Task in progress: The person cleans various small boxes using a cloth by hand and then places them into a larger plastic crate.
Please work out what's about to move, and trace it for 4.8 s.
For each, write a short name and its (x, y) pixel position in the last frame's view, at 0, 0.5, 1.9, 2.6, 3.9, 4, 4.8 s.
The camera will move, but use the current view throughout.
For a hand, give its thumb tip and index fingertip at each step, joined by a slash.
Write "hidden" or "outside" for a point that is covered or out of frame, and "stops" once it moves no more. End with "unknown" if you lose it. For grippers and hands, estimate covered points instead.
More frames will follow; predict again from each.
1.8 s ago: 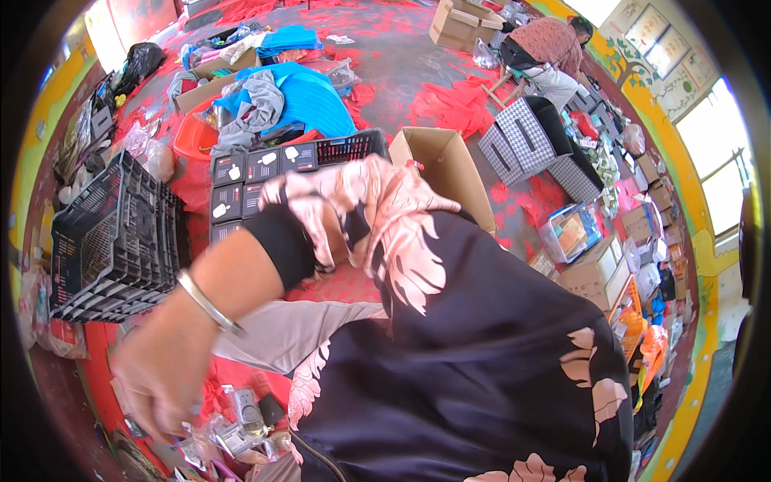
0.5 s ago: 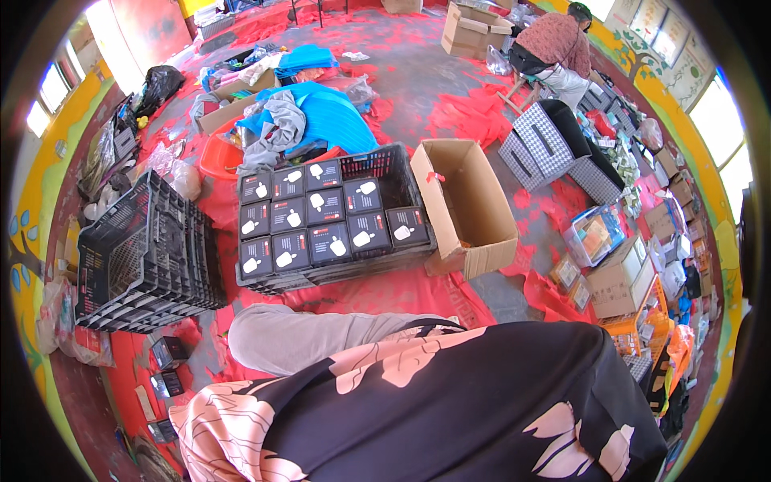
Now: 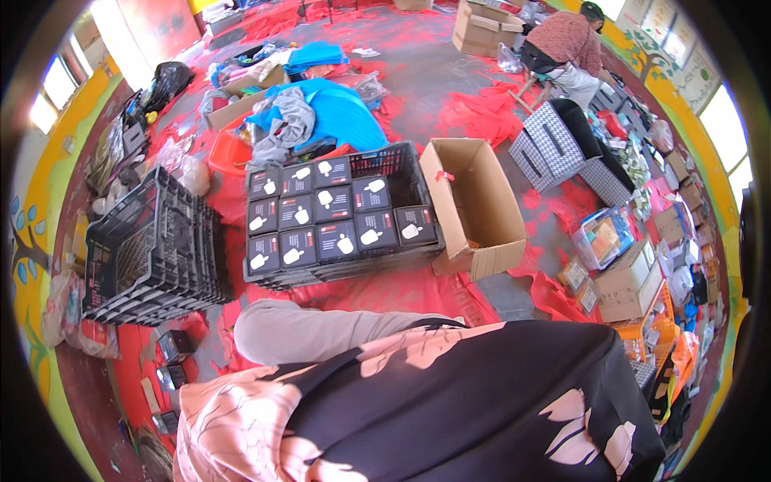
purple pouch with strap: hidden (254, 423) (105, 229) (153, 258) (148, 244) stops
gray cleaning cloth: hidden (268, 457) (268, 457) (268, 457) (219, 386) (216, 383) (189, 347)
left hand: (269, 319)/(276, 317) (225, 414)/(227, 409) (219, 470)/(230, 472) (222, 457)/(235, 458) outside outside (230, 480)/(221, 473)
right hand: (237, 417)/(235, 416) (131, 379)/(126, 380) (106, 203)/(102, 197) (148, 246)/(150, 242) (191, 390)/(200, 396) (191, 390)/(198, 393) (182, 360)/(160, 340)

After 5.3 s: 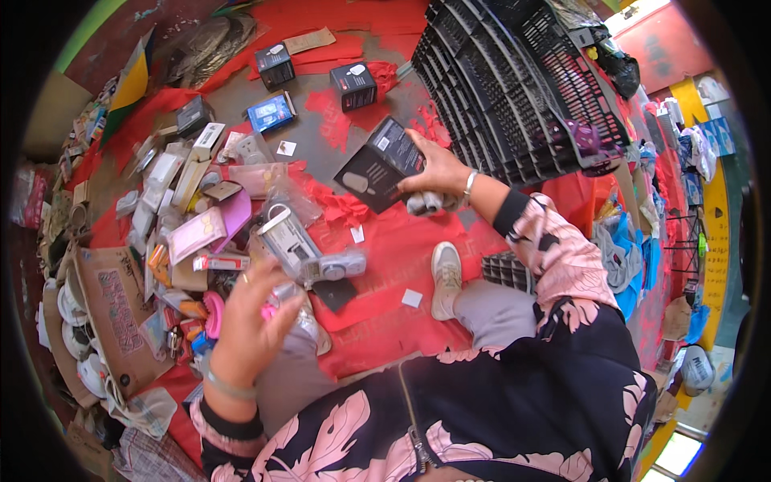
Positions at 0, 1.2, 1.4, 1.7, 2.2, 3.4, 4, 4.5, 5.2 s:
gray cleaning cloth: (428, 201) (545, 200) (333, 307) (335, 275) (507, 138) (337, 246) (457, 160) (333, 224) (475, 186)
small black product box: (381, 165) (335, 292) (359, 334) (397, 327) (363, 306) (325, 288) (301, 268) (290, 235) (313, 271)
left hand: (294, 305)/(280, 276) (343, 335)/(239, 294) (385, 336)/(393, 321) (393, 356)/(369, 297) (350, 349)/(293, 262) (274, 323)/(317, 257) (234, 333)/(285, 257) (251, 308)/(289, 273) (232, 340)/(280, 263)
right hand: (400, 188)/(407, 130) (592, 177)/(575, 151) (408, 338)/(381, 284) (384, 292)/(356, 265) (507, 177)/(495, 165) (401, 304)/(382, 236) (500, 205)/(514, 146) (335, 331)/(298, 326) (537, 257)/(497, 207)

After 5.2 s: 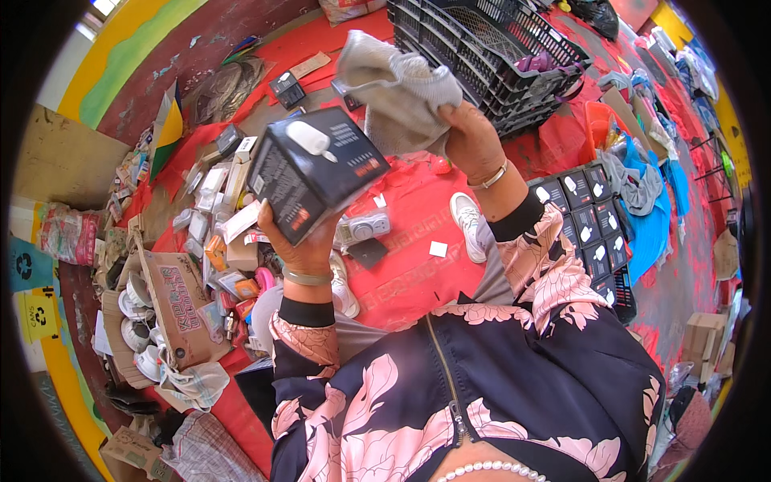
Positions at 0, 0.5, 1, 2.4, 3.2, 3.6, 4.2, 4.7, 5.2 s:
gray cleaning cloth: (398, 94) (388, 107) (345, 159) (395, 134) (360, 173) (440, 147) (349, 182) (416, 94) (356, 138)
small black product box: (316, 169) (391, 193) (398, 220) (326, 147) (382, 211) (368, 195) (371, 214) (339, 177) (360, 192)
left hand: (261, 203)/(295, 163) (370, 230)/(333, 158) (384, 232)/(355, 175) (348, 188)/(279, 158) (372, 236)/(345, 179) (351, 244)/(321, 174) (343, 209)/(324, 171) (357, 205)/(294, 166) (376, 216)/(334, 164)
right hand: (439, 110)/(406, 95) (411, 108)/(395, 106) (375, 158)/(359, 150) (390, 139)/(378, 142) (378, 183)/(354, 147) (423, 123)/(420, 121) (382, 190)/(360, 152) (405, 146)/(401, 128) (382, 152)/(372, 134)

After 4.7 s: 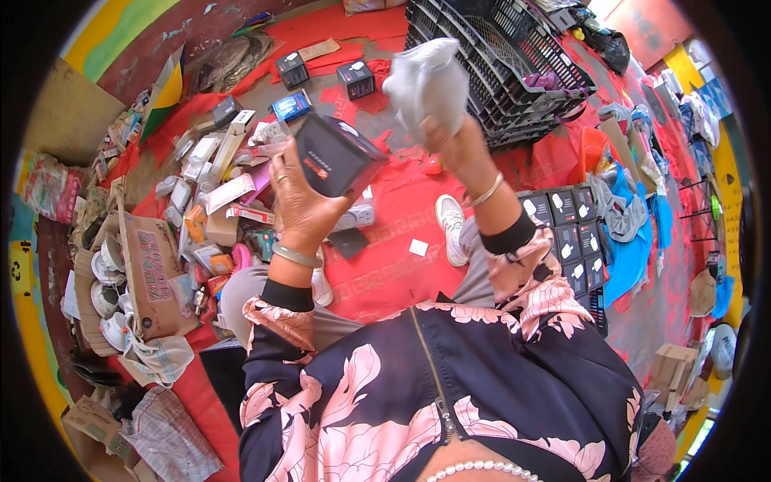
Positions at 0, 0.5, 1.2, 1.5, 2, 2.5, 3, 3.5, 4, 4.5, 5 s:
gray cleaning cloth: (428, 87) (360, 122) (417, 100) (416, 105) (360, 163) (447, 130) (374, 145) (350, 180) (429, 162) (412, 108) (343, 142)
small black product box: (337, 157) (355, 175) (364, 140) (357, 159) (372, 212) (372, 186) (360, 187) (382, 215) (376, 217) (374, 191) (343, 193)
left hand: (351, 188)/(295, 138) (367, 202)/(334, 143) (337, 170)/(319, 133) (349, 183)/(306, 130) (378, 224)/(353, 163) (365, 228)/(326, 143) (355, 223)/(319, 144) (386, 241)/(367, 180) (386, 237)/(349, 151) (363, 220)/(333, 139) (322, 183)/(323, 150)
right hand: (409, 134)/(407, 117) (383, 139)/(375, 120) (404, 133)/(386, 134) (435, 103)/(413, 99) (371, 185)/(343, 154) (438, 116)/(445, 114) (386, 151)/(377, 136) (360, 172)/(351, 155) (368, 186)/(368, 179) (414, 97)/(398, 100) (365, 162)/(355, 149)

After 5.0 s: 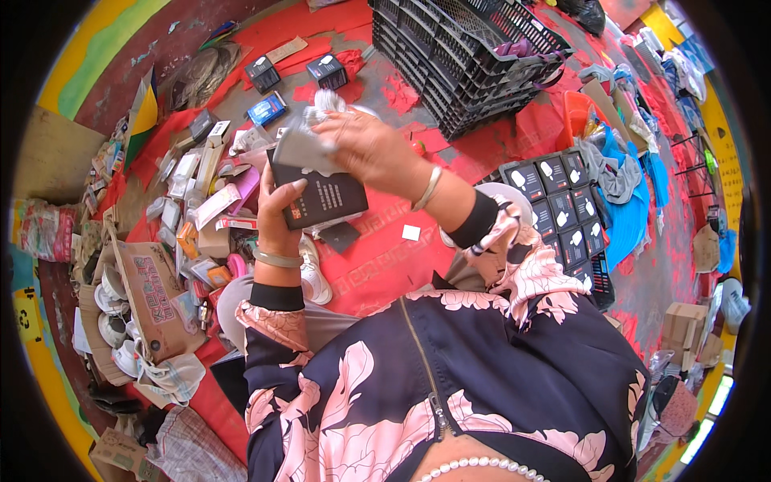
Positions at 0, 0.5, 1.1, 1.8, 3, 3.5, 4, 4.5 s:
gray cleaning cloth: (310, 139) (336, 166) (310, 103) (317, 169) (382, 163) (307, 133) (362, 126) (379, 141)
small black product box: (319, 189) (270, 161) (326, 169) (231, 154) (306, 152) (361, 160) (424, 160) (631, 235)
left hand: (295, 184)/(294, 149) (233, 180)/(262, 154) (273, 175)/(316, 149) (237, 188)/(255, 154) (261, 184)/(297, 149) (344, 189)/(332, 166) (352, 147)/(367, 134) (350, 144)/(359, 142)
right hand: (334, 155)/(323, 144) (356, 158)/(344, 159) (323, 128)/(319, 121) (328, 211)/(305, 206) (363, 117)/(365, 108) (420, 208)/(431, 102) (443, 196)/(404, 113) (632, 246)/(656, 213)

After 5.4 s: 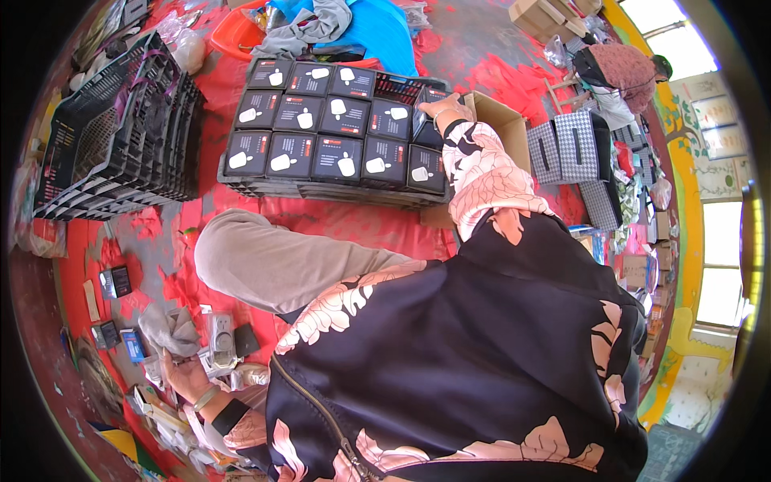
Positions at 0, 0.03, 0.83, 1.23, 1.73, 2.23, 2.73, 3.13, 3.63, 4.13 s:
gray cleaning cloth: (169, 331) (169, 332) (181, 315) (178, 320) (182, 324) (189, 329) (191, 322) (192, 315) (193, 321) (201, 321)
left hand: (163, 353)/(165, 342) (164, 353)/(166, 343) (172, 333)/(175, 323) (171, 339)/(172, 328) (174, 343)/(176, 333) (181, 346)/(184, 336) (182, 339)/(185, 329) (181, 333)/(181, 324) (186, 338)/(187, 328) (189, 336)/(191, 326)
right hand: (420, 106)/(459, 95) (419, 107)/(457, 95) (411, 108)/(453, 100) (425, 110)/(459, 96) (442, 125)/(436, 81) (440, 137)/(422, 95) (432, 137)/(419, 99) (432, 145)/(402, 107) (434, 139)/(414, 98) (434, 142)/(418, 102)

